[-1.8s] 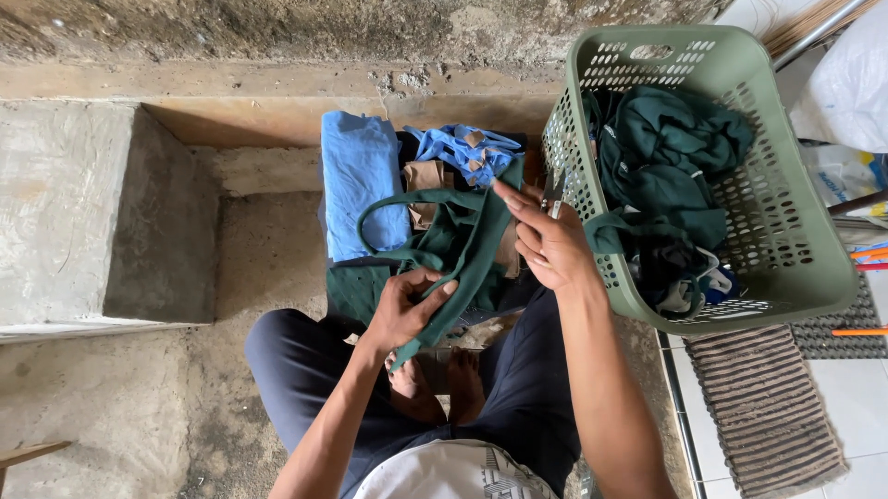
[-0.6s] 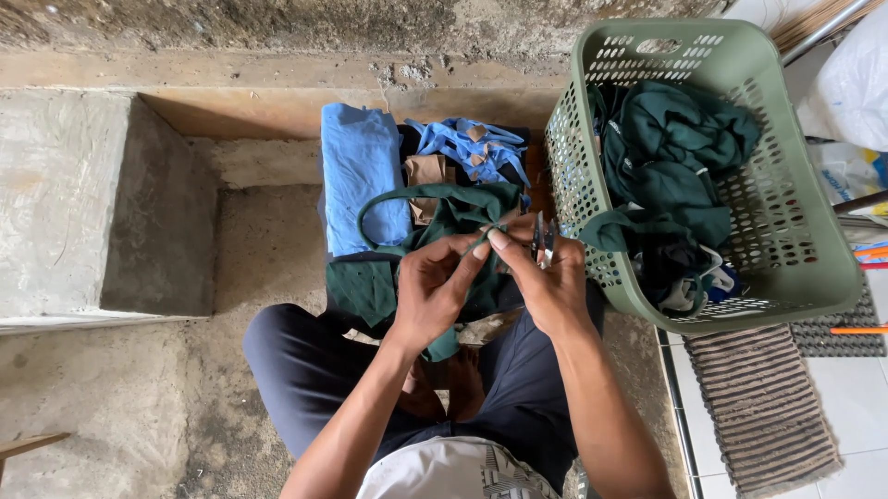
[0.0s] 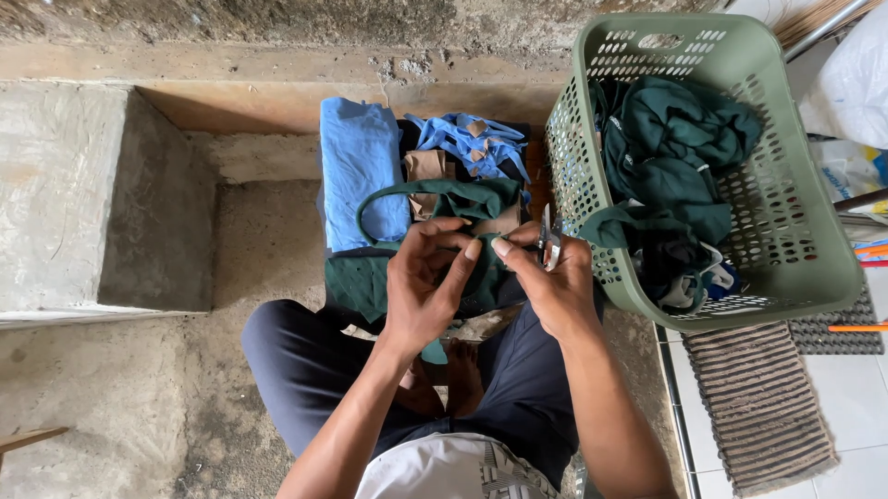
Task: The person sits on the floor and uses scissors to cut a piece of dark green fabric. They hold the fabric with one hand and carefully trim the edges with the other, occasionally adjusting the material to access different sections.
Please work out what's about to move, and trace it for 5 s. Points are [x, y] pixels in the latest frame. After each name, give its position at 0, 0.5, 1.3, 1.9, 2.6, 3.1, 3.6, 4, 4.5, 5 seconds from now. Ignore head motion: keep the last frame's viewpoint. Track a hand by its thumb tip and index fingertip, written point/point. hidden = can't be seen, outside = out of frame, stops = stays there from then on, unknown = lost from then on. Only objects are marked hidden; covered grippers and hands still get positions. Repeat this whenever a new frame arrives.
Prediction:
dark green fabric piece: [479, 270] [471, 279] [475, 281] [468, 284] [466, 300] [472, 301] [468, 302] stops
small metal thread snips: [549, 238] [544, 244] [528, 240] [527, 276] [565, 267] [547, 262] [546, 262] [530, 253] [539, 283] [538, 283]
left hand: [470, 248]/[459, 224] [477, 259]/[484, 244] [478, 271]/[481, 243] [488, 270]/[491, 241] [489, 281]/[489, 250] [485, 291]/[492, 262] [486, 276]/[495, 260] [486, 275]/[491, 249] [492, 276]/[493, 246] [495, 288]/[493, 253]
right hand: [494, 245]/[498, 251] [495, 251]/[501, 250] [528, 234]/[513, 276] [517, 266]/[525, 309] [515, 291]/[531, 289] [502, 272]/[503, 279] [502, 274]/[501, 277] [545, 254]/[526, 283] [516, 266]/[529, 312] [519, 271]/[543, 320]

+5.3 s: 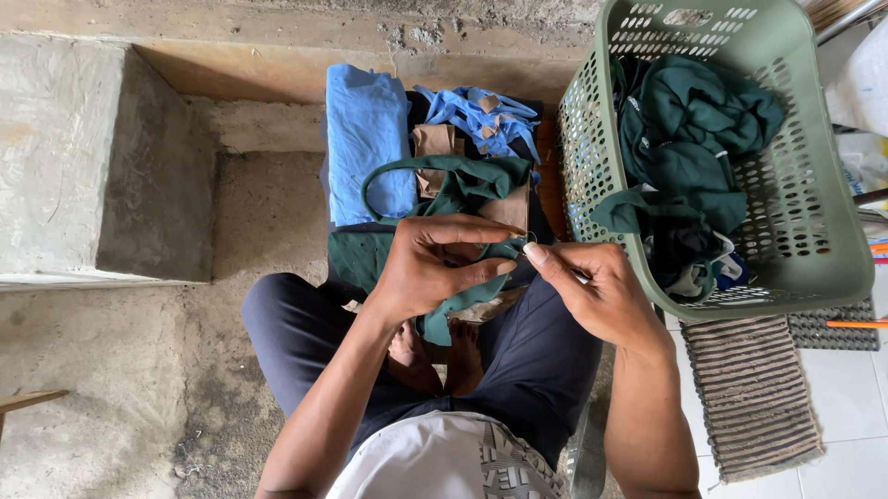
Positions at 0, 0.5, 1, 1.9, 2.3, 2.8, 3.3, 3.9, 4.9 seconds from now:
right hand: [533, 250]/[558, 301] [535, 251]/[543, 298] [540, 257]/[531, 289] [539, 261]/[524, 275] [546, 265]/[535, 285] [528, 256]/[547, 306] [529, 258]/[523, 288] [535, 266]/[518, 268] [531, 260]/[524, 285]

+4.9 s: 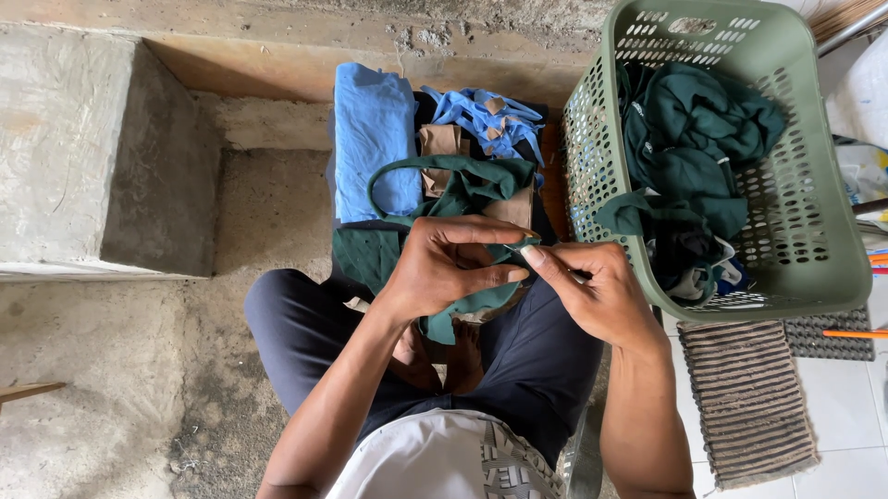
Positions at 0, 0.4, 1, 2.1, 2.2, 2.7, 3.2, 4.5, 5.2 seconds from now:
dark green fabric piece: [484, 297] [485, 297] [473, 265] [474, 273] [474, 274] [483, 265] [489, 269] [456, 224] [465, 178]
small metal thread snips: [558, 265] [565, 246] [553, 128] [537, 240] [539, 238] [567, 217] [652, 161] [525, 225] [635, 164]
left hand: [516, 275]/[522, 233] [517, 276]/[523, 231] [475, 268]/[453, 206] [464, 255]/[465, 203] [464, 254]/[464, 204] [486, 279]/[489, 283] [451, 302]/[428, 317] [422, 207]/[437, 160] [366, 160]/[375, 131]
right hand: [539, 255]/[532, 281] [525, 250]/[531, 252] [533, 127]/[544, 156] [497, 250]/[496, 249] [499, 249]/[499, 250] [524, 221]/[519, 224] [601, 155]/[600, 168] [485, 251]/[526, 237] [560, 171]/[610, 199]

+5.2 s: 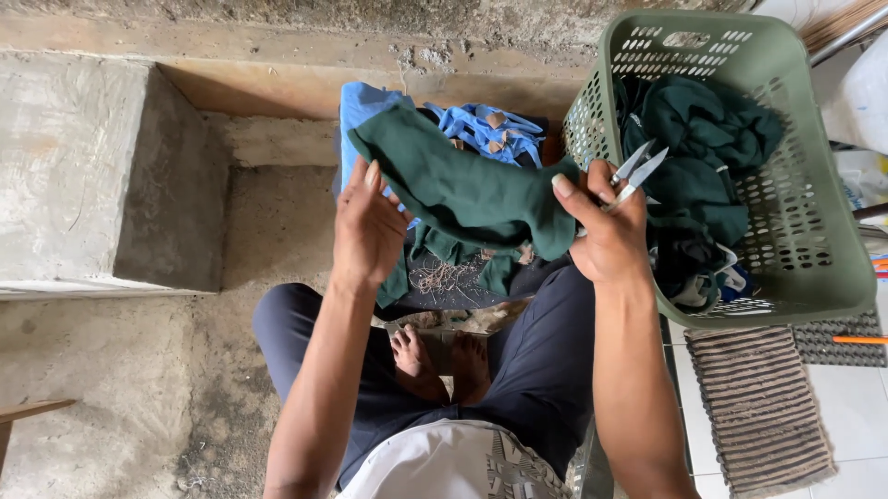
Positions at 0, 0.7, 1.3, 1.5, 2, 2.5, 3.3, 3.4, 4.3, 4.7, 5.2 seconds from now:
dark green fabric piece: [469, 191] [462, 231] [467, 274] [458, 262] [474, 248] [460, 252] [460, 272] [460, 276] [463, 284] [471, 281] [464, 267]
small metal thread snips: [633, 175] [584, 237] [559, 233] [566, 238] [595, 222] [575, 256] [592, 261] [593, 259] [573, 241] [581, 243] [594, 261]
left hand: [372, 176]/[381, 148] [416, 190]/[428, 184] [457, 208]/[457, 256] [437, 208]/[457, 244] [469, 287]/[472, 268] [475, 257]/[465, 219] [456, 256]/[456, 223] [432, 262]/[439, 236] [419, 294]/[445, 269] [479, 264]/[478, 254] [496, 274]/[479, 259]
right hand: [560, 183]/[610, 209] [529, 266]/[587, 271] [508, 242]/[544, 265] [509, 235]/[557, 261] [538, 212]/[577, 251] [502, 282]/[565, 293] [511, 274]/[578, 297] [510, 274]/[577, 297] [504, 276]/[569, 279] [513, 270]/[578, 279] [522, 276]/[588, 296]

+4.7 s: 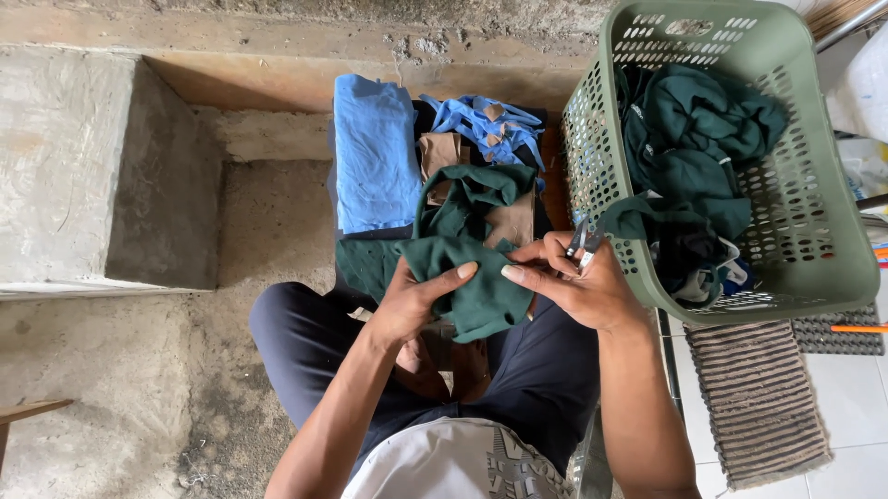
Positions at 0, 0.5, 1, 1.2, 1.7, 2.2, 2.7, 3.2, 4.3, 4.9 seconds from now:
dark green fabric piece: [472, 284] [465, 271] [456, 261] [457, 261] [462, 256] [468, 261] [467, 259] [465, 253] [479, 254] [473, 247]
small metal thread snips: [584, 244] [598, 263] [604, 263] [606, 263] [592, 268] [589, 268] [591, 267] [592, 265] [577, 267] [590, 279]
left hand: [480, 266]/[478, 256] [498, 279]/[479, 263] [496, 291]/[463, 207] [502, 294]/[460, 192] [498, 292]/[473, 209] [502, 284]/[481, 289] [500, 310]/[494, 278] [505, 297]/[499, 271] [514, 318]/[515, 271] [511, 300]/[513, 255]
right hand: [514, 272]/[581, 281] [524, 279]/[591, 299] [523, 284]/[590, 305] [524, 281]/[592, 304] [516, 286]/[577, 309] [518, 282]/[578, 302] [519, 280]/[582, 301] [518, 284]/[576, 303] [519, 278]/[522, 269] [540, 290]/[538, 279]

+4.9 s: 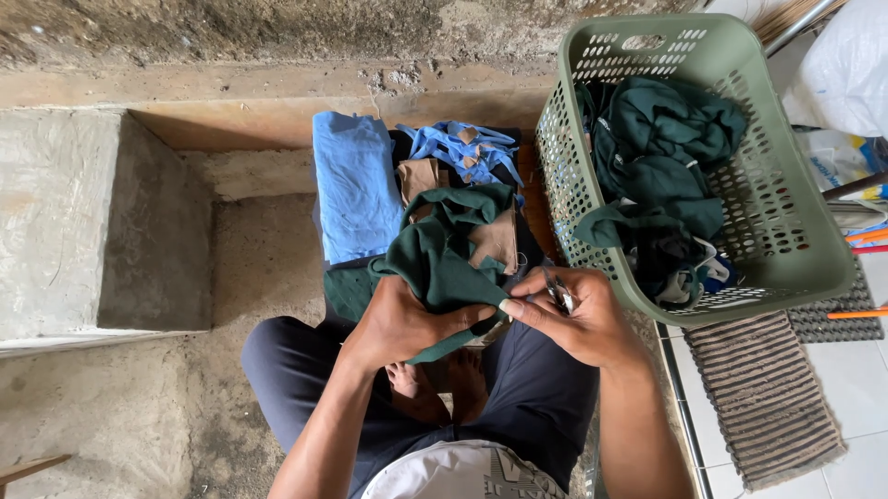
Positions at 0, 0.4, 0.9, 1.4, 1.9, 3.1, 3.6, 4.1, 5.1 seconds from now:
dark green fabric piece: [444, 270] [441, 269] [446, 277] [459, 266] [464, 288] [476, 292] [480, 299] [481, 291] [463, 264]
small metal thread snips: [558, 292] [568, 293] [543, 290] [552, 275] [535, 281] [544, 257] [542, 236] [548, 226] [496, 323]
left hand: [483, 319]/[482, 275] [483, 316]/[478, 269] [485, 327]/[473, 309] [435, 284]/[434, 287] [480, 328]/[492, 297] [488, 308]/[470, 316] [478, 328]/[489, 281] [479, 343]/[495, 272] [478, 305]/[474, 229]
right hand: [511, 307]/[509, 296] [531, 302]/[519, 274] [491, 298]/[493, 286] [514, 273]/[511, 267] [497, 286]/[492, 290] [514, 284]/[521, 276] [510, 249]/[502, 241] [508, 233]/[498, 212] [502, 314]/[476, 326]

